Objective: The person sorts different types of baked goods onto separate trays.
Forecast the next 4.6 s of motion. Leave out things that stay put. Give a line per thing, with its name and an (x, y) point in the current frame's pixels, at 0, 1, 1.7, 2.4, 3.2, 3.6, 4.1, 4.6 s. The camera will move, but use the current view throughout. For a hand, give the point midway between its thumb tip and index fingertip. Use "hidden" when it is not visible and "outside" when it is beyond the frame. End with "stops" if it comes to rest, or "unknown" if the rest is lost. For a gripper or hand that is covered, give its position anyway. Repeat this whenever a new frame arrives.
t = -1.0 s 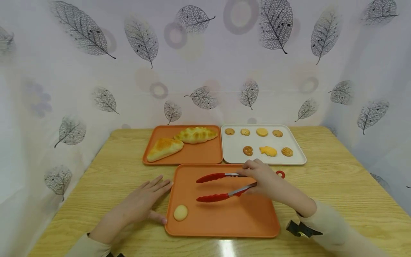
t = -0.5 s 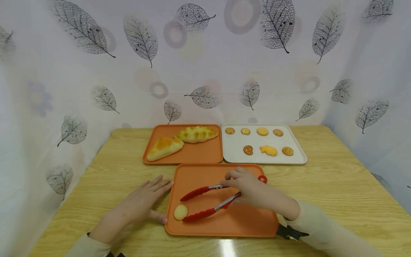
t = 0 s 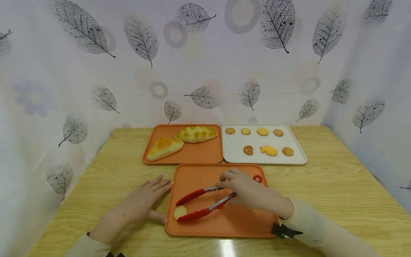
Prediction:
red-tipped metal tongs: (211, 198) (224, 193) (238, 181) (236, 183) (247, 165) (256, 152) stops
pale round cookie: (180, 213) (193, 203) (206, 187) (205, 190) (214, 167) (224, 148) (230, 144) (231, 147)
right hand: (219, 198) (232, 192) (245, 182) (244, 184) (254, 168) (263, 155) stops

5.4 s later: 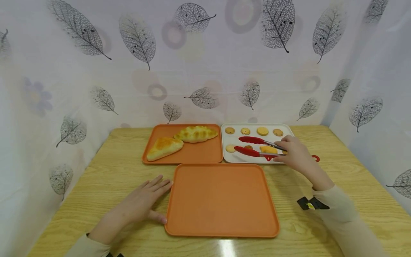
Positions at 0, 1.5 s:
red-tipped metal tongs: (268, 148) (317, 183)
right hand: (274, 152) (327, 188)

